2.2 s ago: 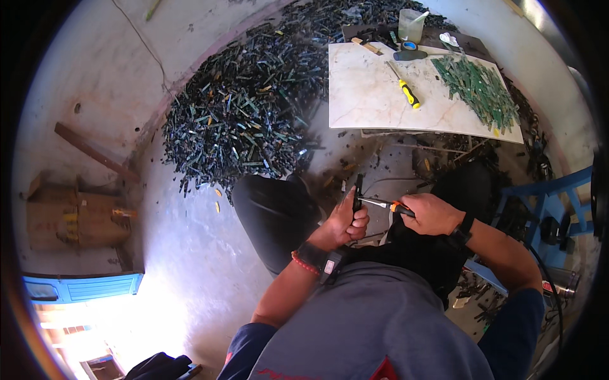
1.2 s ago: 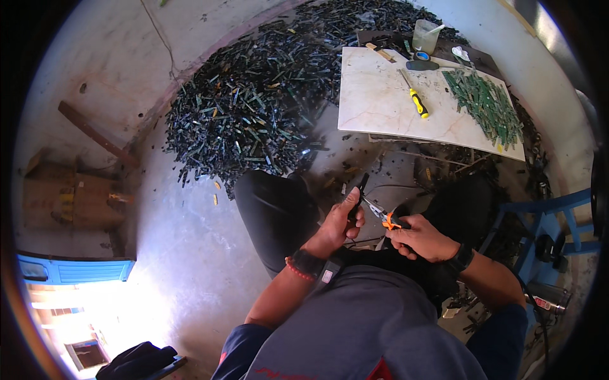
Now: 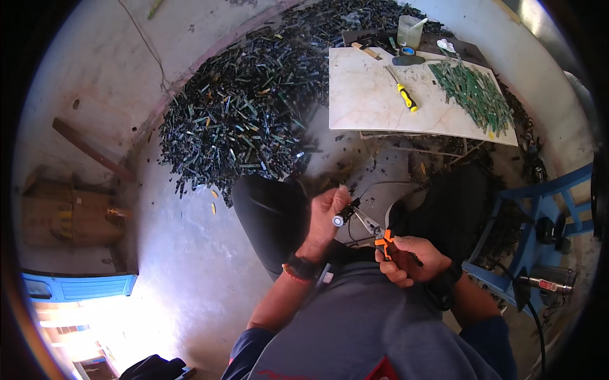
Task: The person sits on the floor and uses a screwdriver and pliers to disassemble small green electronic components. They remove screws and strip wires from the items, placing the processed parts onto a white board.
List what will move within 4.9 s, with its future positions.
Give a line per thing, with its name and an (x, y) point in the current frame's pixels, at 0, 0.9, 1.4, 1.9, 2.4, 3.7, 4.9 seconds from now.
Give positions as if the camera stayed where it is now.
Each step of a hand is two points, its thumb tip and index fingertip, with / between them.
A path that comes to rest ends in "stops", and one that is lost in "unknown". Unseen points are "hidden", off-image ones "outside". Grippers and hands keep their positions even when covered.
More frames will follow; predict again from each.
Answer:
orange-handled needle-nose pliers: (383, 239) (400, 218) (408, 207) (384, 189) (374, 242) (380, 240) (381, 236)
slim black electronic component: (346, 213) hidden hidden hidden (337, 204) (348, 211) (357, 206)
left hand: (344, 189)/(349, 206) (361, 202)/(358, 197) (349, 185)/(342, 208) (347, 200)/(341, 224) (349, 201)/(343, 220) (348, 206)/(357, 217) (354, 204)/(355, 218)
right hand: (399, 237)/(381, 259) (381, 244)/(375, 246) (412, 222)/(405, 207) (391, 213)/(383, 211) (390, 253)/(375, 257) (390, 251)/(385, 261) (387, 250)/(391, 263)

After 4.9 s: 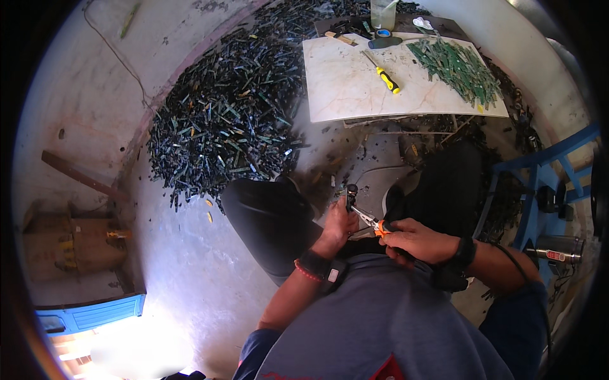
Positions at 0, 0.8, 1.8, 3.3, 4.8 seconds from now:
orange-handled needle-nose pliers: (378, 226) (391, 208) (391, 232) (379, 204) (398, 180)
slim black electronic component: (350, 198) (358, 196) (356, 204) (346, 191) (327, 178)
left hand: (347, 195)/(349, 210) (358, 200)/(353, 222) (359, 190)/(367, 217) (326, 189)/(336, 206) (326, 179)/(330, 205)
right hand: (385, 240)/(391, 253) (406, 221)/(404, 206) (410, 239)/(394, 255) (389, 218)/(391, 226) (405, 201)/(396, 188)

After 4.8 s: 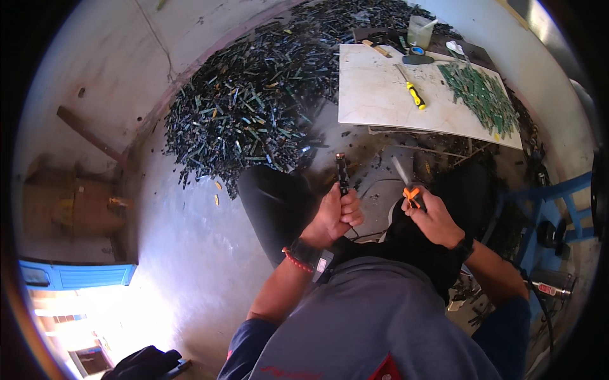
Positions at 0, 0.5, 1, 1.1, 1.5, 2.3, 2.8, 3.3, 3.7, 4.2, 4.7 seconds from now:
orange-handled needle-nose pliers: (409, 191) (396, 207) (382, 234) (382, 234) (385, 233) (381, 228) (382, 226) (369, 225) (374, 228) stops
slim black electronic component: (343, 179) (349, 191) (352, 195) (354, 196) (359, 198) (359, 196) (360, 198) (353, 194) (356, 195) stops
left hand: (341, 180)/(342, 205) (351, 188)/(344, 216) (346, 191)/(347, 218) (347, 193)/(347, 220) (351, 196)/(349, 221) (353, 198)/(348, 222) (353, 198)/(349, 222) (343, 199)/(360, 206) (346, 197)/(356, 207) (347, 196)/(353, 210) (350, 194)/(350, 213)
right hand: (413, 211)/(407, 198) (405, 226)/(389, 224) (391, 248)/(377, 251) (392, 249)/(379, 251) (396, 247)/(387, 254) (392, 241)/(385, 253) (394, 239)/(389, 253) (378, 236)/(368, 247) (383, 240)/(374, 253) (383, 238)/(375, 252) (382, 235)/(371, 249)

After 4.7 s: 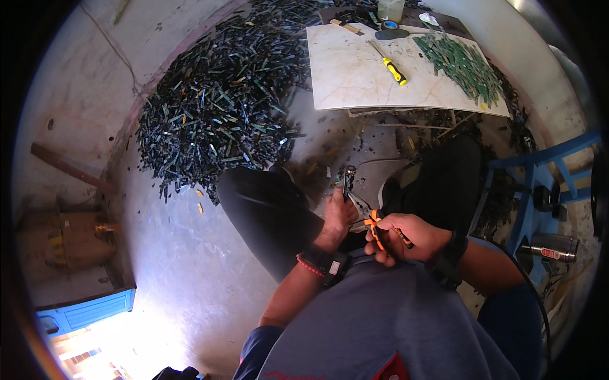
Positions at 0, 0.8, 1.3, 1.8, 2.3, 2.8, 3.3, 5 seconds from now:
orange-handled needle-nose pliers: (371, 218) (390, 187) (381, 210) (349, 163) (340, 175) (346, 184) (344, 178) (388, 211)
slim black electronic component: (348, 183) (343, 183) (341, 185) (353, 196) (346, 193) (360, 196) (358, 193) (352, 183)
left hand: (339, 183)/(342, 203) (347, 182)/(344, 205) (348, 183)/(343, 206) (366, 197)/(359, 214) (361, 198)/(369, 214) (347, 184)/(368, 210) (348, 186)/(362, 198) (344, 181)/(349, 206)
right hand: (381, 224)/(371, 240) (390, 207)/(387, 202) (390, 224)/(379, 227) (351, 183)/(348, 170) (358, 189)/(350, 177) (369, 191)/(364, 183) (364, 188)/(359, 180) (396, 220)/(385, 226)

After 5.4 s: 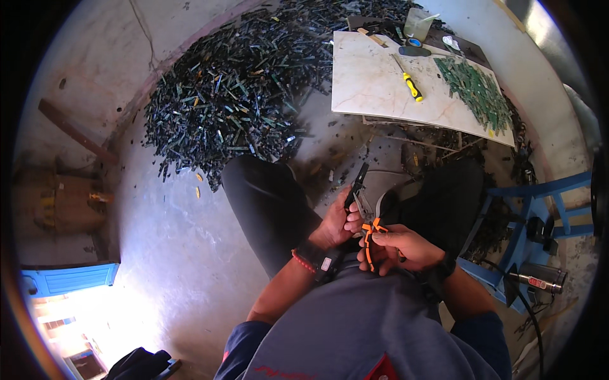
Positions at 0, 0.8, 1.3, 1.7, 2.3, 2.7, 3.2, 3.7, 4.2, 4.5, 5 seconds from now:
orange-handled needle-nose pliers: (370, 225) (367, 220) (368, 219) (370, 219) (380, 215) (387, 206) (384, 215) (389, 223) (386, 239) (386, 231) (378, 224)
slim black electronic component: (356, 187) (355, 188) (356, 190) (357, 191) (356, 193) (358, 196) (357, 193) (359, 194) (353, 213) (362, 192) (350, 189)
left hand: (347, 184)/(350, 208) (349, 185)/(350, 211) (350, 187)/(351, 212) (350, 188)/(351, 212) (351, 191)/(351, 215) (353, 194)/(353, 217) (341, 187)/(353, 213) (345, 182)/(351, 201) (362, 183)/(365, 203) (351, 183)/(361, 197) (347, 183)/(352, 196)
right hand: (377, 235)/(364, 244) (370, 227)/(353, 229) (371, 223)/(355, 231) (376, 220)/(359, 229) (380, 230)/(384, 235) (398, 219)/(403, 212) (388, 228)/(385, 235) (397, 230)/(386, 243) (400, 242)/(385, 260) (393, 237)/(380, 250) (382, 235)/(375, 244)

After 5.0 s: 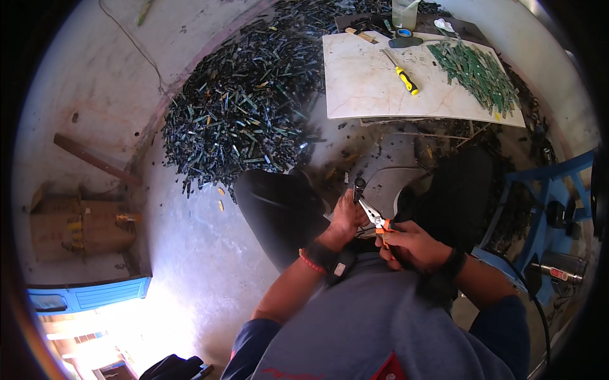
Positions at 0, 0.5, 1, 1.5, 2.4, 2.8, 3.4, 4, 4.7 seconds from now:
orange-handled needle-nose pliers: (383, 225) (389, 223) (395, 213) (404, 210) (395, 230) (391, 231) (394, 232) (398, 236) (388, 231)
slim black electronic component: (358, 192) (375, 182) (372, 185) (368, 187) (373, 191) (374, 192) (379, 197) (382, 202) (378, 194)
left hand: (354, 186)/(360, 199) (359, 184)/(359, 210) (359, 190)/(362, 216) (354, 190)/(358, 217) (358, 199)/(361, 222) (361, 200)/(360, 223) (368, 207)/(365, 225) (377, 218)/(376, 230) (374, 207)/(370, 221)
right hand: (387, 236)/(381, 245) (399, 227)/(384, 241) (400, 225)/(399, 215) (411, 227)/(396, 222) (406, 238)/(386, 250) (405, 239)/(382, 252) (408, 241)/(387, 257) (410, 248)/(391, 262) (400, 242)/(377, 255)

